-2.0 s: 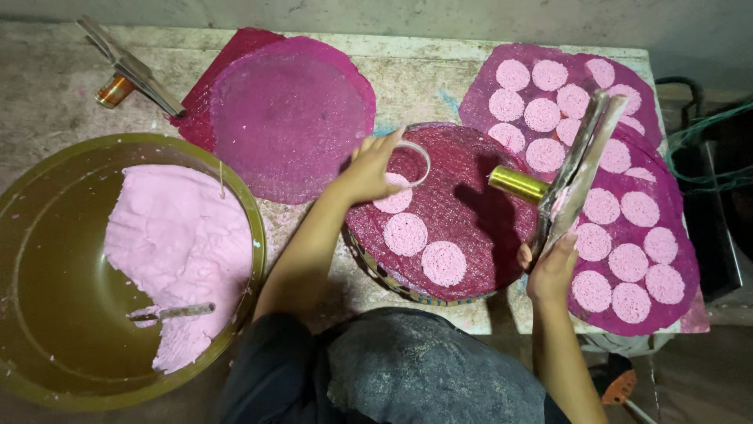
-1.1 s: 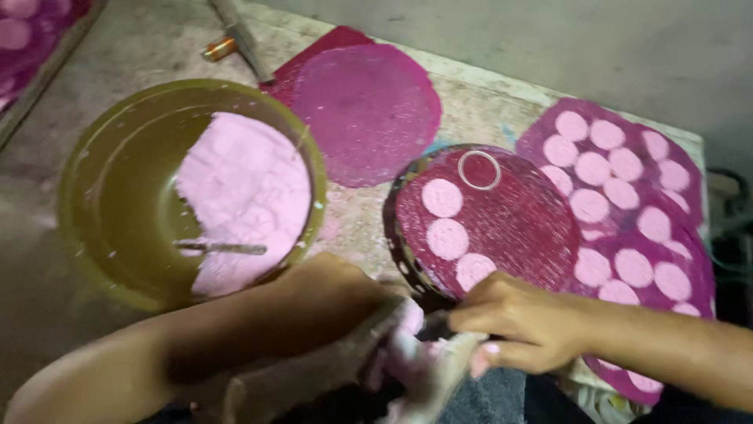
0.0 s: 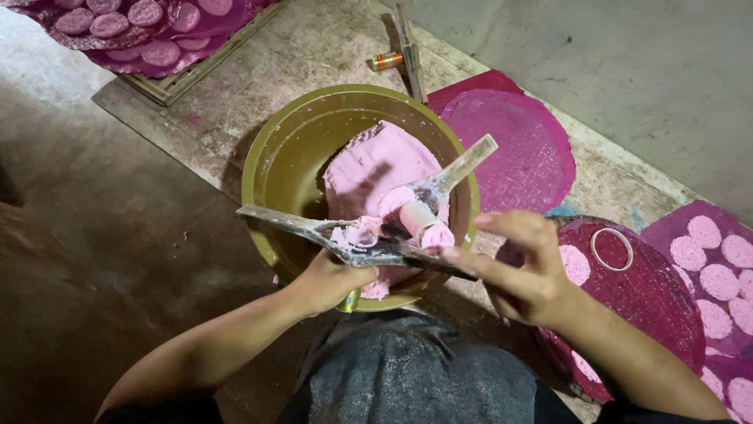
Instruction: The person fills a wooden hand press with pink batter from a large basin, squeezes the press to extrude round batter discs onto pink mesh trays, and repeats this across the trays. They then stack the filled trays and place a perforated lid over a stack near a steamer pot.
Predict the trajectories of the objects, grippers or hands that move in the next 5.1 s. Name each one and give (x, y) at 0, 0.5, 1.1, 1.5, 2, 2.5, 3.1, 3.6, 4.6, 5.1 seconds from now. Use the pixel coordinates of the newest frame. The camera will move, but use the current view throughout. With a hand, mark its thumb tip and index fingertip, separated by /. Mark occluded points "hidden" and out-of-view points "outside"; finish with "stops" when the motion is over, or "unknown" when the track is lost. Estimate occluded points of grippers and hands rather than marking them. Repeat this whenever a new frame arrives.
wooden hand press with brass cylinder: (382, 236) (375, 228) (354, 213) (316, 201) (280, 206) (294, 210) (306, 201) (347, 207) (333, 150) (350, 171)
flat narrow spatula: hidden hidden hidden hidden (331, 240) (355, 245) (389, 252) (436, 204) (434, 202) (427, 204)
left hand: (373, 272)/(382, 257) (364, 265)/(371, 252) (357, 250)/(361, 246) (332, 205)/(318, 181) (301, 209)/(279, 191) (315, 212)/(290, 194) (329, 213)/(303, 187) (361, 223)/(349, 175) (350, 167)/(341, 140) (354, 174)/(324, 129)
right hand: (470, 264)/(451, 254) (488, 232)/(441, 217) (420, 225)/(410, 191) (360, 226)/(329, 198) (363, 247)/(364, 239) (391, 238)/(392, 235) (395, 268)/(399, 260) (475, 205)/(459, 193) (446, 220)/(435, 198) (466, 207)/(454, 203)

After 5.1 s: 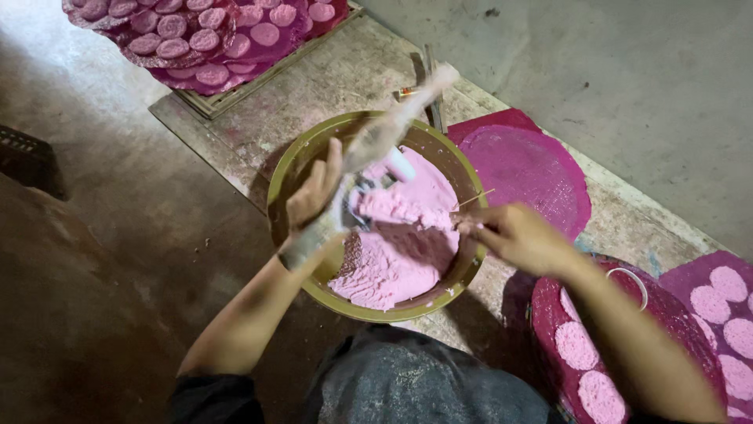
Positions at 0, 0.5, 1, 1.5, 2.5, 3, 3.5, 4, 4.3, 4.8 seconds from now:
wooden hand press with brass cylinder: (359, 186) (367, 207) (350, 206) (361, 218) (366, 216) (366, 217) (336, 176) (342, 173) (362, 192) (317, 198)
flat narrow spatula: (426, 220) (408, 201) (413, 220) (398, 235) (391, 236) (388, 233) (382, 238) (390, 240) (418, 215) (467, 196)
left hand: (363, 189)/(340, 146) (373, 223)/(359, 174) (365, 226)/(359, 203) (374, 239)/(363, 203) (371, 235)/(370, 196) (358, 232)/(360, 196) (353, 194)/(336, 154) (351, 195)/(343, 160) (362, 202)/(338, 157) (307, 239)/(322, 222)
right hand: (465, 228)/(454, 224) (429, 211)/(427, 205) (461, 227)/(446, 216) (429, 242)/(418, 229) (416, 241)/(407, 228) (420, 246)/(413, 236) (409, 260)/(392, 231) (415, 261)/(402, 235) (435, 230)/(424, 211) (471, 205)/(458, 182)

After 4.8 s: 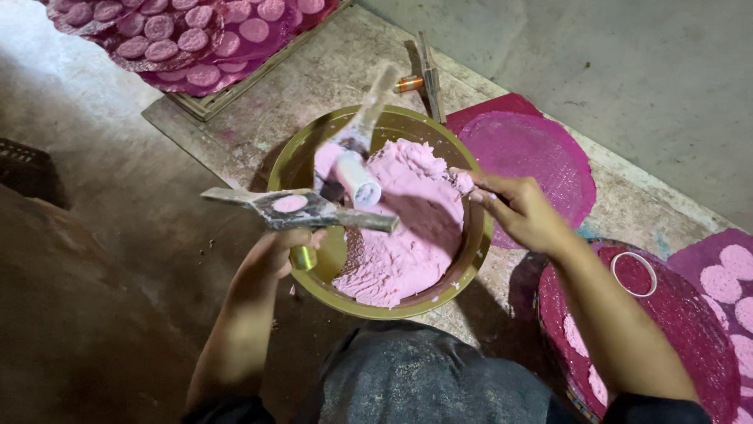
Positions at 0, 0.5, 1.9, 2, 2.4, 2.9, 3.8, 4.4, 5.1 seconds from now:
wooden hand press with brass cylinder: (318, 194) (325, 188) (298, 201) (370, 229) (509, 318) (606, 382) outside outside (659, 373)
white ring mold: (633, 273) (633, 273) (633, 273) (633, 273) (633, 273) (633, 273) (633, 273) (588, 308) (591, 316)
flat narrow spatula: (471, 185) (414, 195) (392, 216) (385, 224) (354, 259) stops
dark red mesh tray on round woven base: (638, 330) (638, 330) (638, 330) (638, 330) (638, 330) (638, 330) (609, 343) (631, 343) (631, 343)
left hand: (310, 237)/(324, 219) (334, 236)/(340, 208) (290, 227)/(313, 227) (354, 273)/(367, 258) (496, 339)/(489, 320) (583, 381)/(575, 371) (512, 310)/(512, 294) (546, 325)/(575, 274) (618, 272)/(683, 260)
right hand: (476, 194)/(462, 171) (427, 210)/(414, 192) (415, 217)/(401, 178) (447, 206)/(444, 151) (609, 349)/(674, 294) outside/(752, 382) outside outside outside

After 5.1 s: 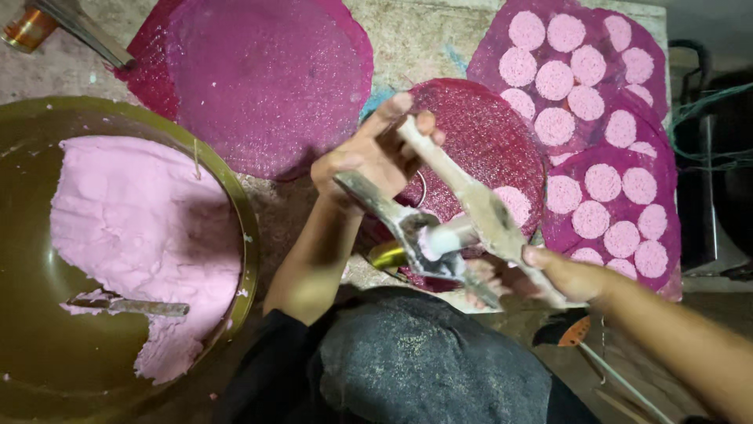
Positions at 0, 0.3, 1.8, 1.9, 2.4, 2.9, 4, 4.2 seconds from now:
wooden hand press with brass cylinder: (453, 230) (457, 183) (417, 171) (430, 169) (426, 147) (524, 172) (628, 260) (626, 253)
white ring mold: (408, 190) (408, 190) (408, 190) (408, 190) (408, 190) (408, 190) (435, 231) (433, 230)
left hand: (354, 165)/(403, 112) (359, 119)/(376, 88) (333, 95)/(346, 96) (344, 95)/(360, 96) (341, 63)/(363, 67) (358, 152)/(359, 137) (425, 254)/(436, 191) (423, 254)/(432, 192)
right hand: (526, 252)/(473, 274) (546, 205)/(512, 223) (460, 189)/(464, 227) (473, 183)/(481, 227) (466, 174)/(468, 200) (558, 244)/(509, 201) (625, 333)/(584, 293) (622, 326)/(590, 281)

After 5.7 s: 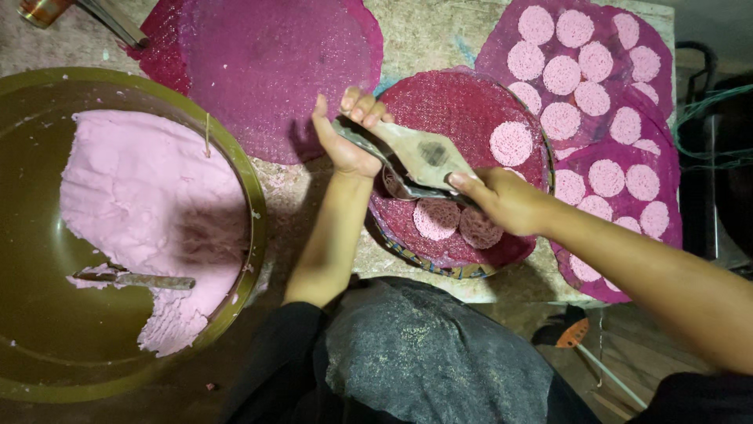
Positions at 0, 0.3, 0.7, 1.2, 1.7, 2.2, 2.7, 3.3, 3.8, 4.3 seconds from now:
wooden hand press with brass cylinder: (418, 161) (430, 147) (410, 155) (420, 145) (445, 133) (566, 161) (493, 213) (358, 423) (124, 311) (7, 307)
white ring mold: (401, 180) (401, 180) (401, 180) (401, 180) (401, 180) (406, 169) (408, 104) stops
flat narrow spatula: (135, 279) (135, 279) (135, 279) (135, 279) (135, 279) (135, 279) (135, 279) (135, 279) (135, 279) (115, 254)
left hand: (319, 96)/(344, 112) (338, 80)/(359, 98) (317, 87)/(340, 106) (330, 76)/(353, 96) (386, 136)/(388, 105) (402, 196)/(404, 130) (480, 232)/(509, 170) (325, 419)/(325, 384) (117, 377)/(142, 352) (56, 299)/(20, 299)
right hand: (454, 179)/(467, 204) (464, 165)/(476, 165) (444, 175)/(449, 182) (456, 163)/(469, 174) (482, 179)/(472, 173) (580, 229)/(538, 217) (521, 282)/(530, 264) outside/(432, 372) (198, 156)/(154, 183) (135, 244)/(135, 231)

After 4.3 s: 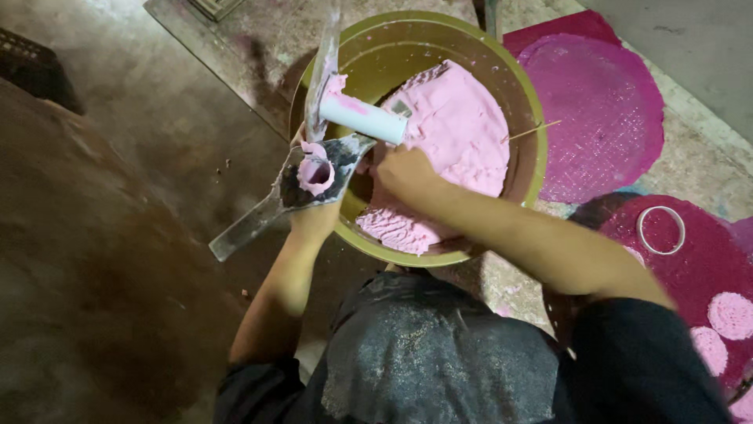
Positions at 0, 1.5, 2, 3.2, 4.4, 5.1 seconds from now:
wooden hand press with brass cylinder: (324, 153) (327, 182) (329, 176) (334, 157) (380, 121) (383, 98)
flat narrow spatula: (374, 168) (427, 190) (428, 177) (424, 202) (459, 134) (444, 181)
left hand: (346, 170)/(334, 154) (362, 193)/(350, 172) (362, 188)/(346, 165) (366, 163)/(341, 136) (402, 136)/(379, 103) (391, 113)/(363, 72)
right hand: (385, 172)/(390, 164) (426, 257)/(390, 229) (422, 221)/(387, 203) (435, 221)/(404, 193) (497, 196)/(478, 147) (485, 197)/(469, 186)

